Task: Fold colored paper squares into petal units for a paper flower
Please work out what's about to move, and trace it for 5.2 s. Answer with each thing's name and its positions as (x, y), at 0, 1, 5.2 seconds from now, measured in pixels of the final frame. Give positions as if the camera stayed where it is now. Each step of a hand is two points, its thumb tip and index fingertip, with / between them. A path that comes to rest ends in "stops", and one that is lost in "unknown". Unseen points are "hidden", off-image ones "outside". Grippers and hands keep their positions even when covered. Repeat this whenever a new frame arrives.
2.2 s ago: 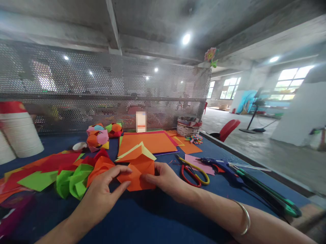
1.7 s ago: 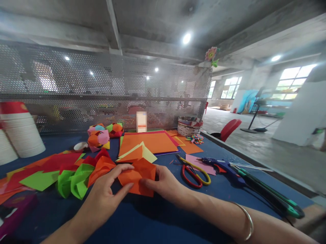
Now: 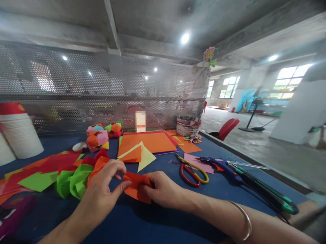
orange paper petal unit: (138, 186) (138, 179) (124, 180)
left hand: (130, 178)/(126, 174) (140, 183)/(128, 198) unknown
right hand: (145, 191)/(146, 196) (138, 185)/(132, 184) (136, 189)/(139, 197)

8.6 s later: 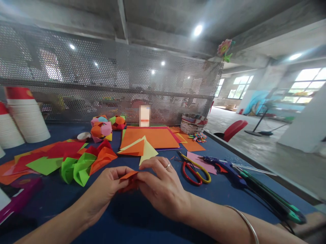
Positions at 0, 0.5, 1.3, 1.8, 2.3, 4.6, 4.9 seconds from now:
orange paper petal unit: (129, 180) (137, 175) (133, 178) (133, 177) (134, 176) (136, 167) (132, 177)
right hand: (140, 179)/(135, 178) (143, 174)/(140, 163) (140, 181)/(140, 185) (139, 181)/(143, 191) (140, 179)/(146, 189) (142, 170)/(146, 179) (137, 183)/(143, 190)

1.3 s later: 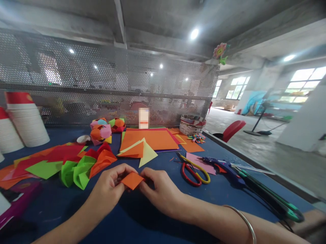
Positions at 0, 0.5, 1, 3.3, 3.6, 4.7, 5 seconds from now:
orange paper petal unit: (132, 180) (133, 179) (133, 178) (135, 169) (131, 179) (101, 175) (93, 169)
left hand: (132, 184)/(137, 178) (137, 176)/(138, 179) (139, 176)/(135, 183) (134, 170)/(128, 177) (135, 176)/(135, 180) (139, 195)/(123, 211) (138, 193)/(122, 210)
right hand: (140, 183)/(140, 187) (138, 183)/(143, 193) (140, 181)/(145, 191) (142, 173)/(146, 181) (137, 185)/(143, 192) (114, 169)/(117, 165) (108, 165)/(111, 157)

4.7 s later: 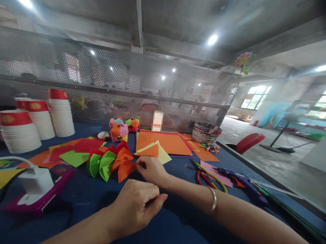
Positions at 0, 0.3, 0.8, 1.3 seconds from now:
orange paper petal unit: (126, 170) (118, 164) (124, 171) (124, 171)
left hand: (162, 195)/(147, 207) (161, 193)/(146, 206) (161, 189)/(148, 203) (160, 188)/(161, 187)
right hand: (133, 166)/(135, 163) (127, 162)/(129, 155) (153, 154)/(154, 147) (161, 153)/(160, 151)

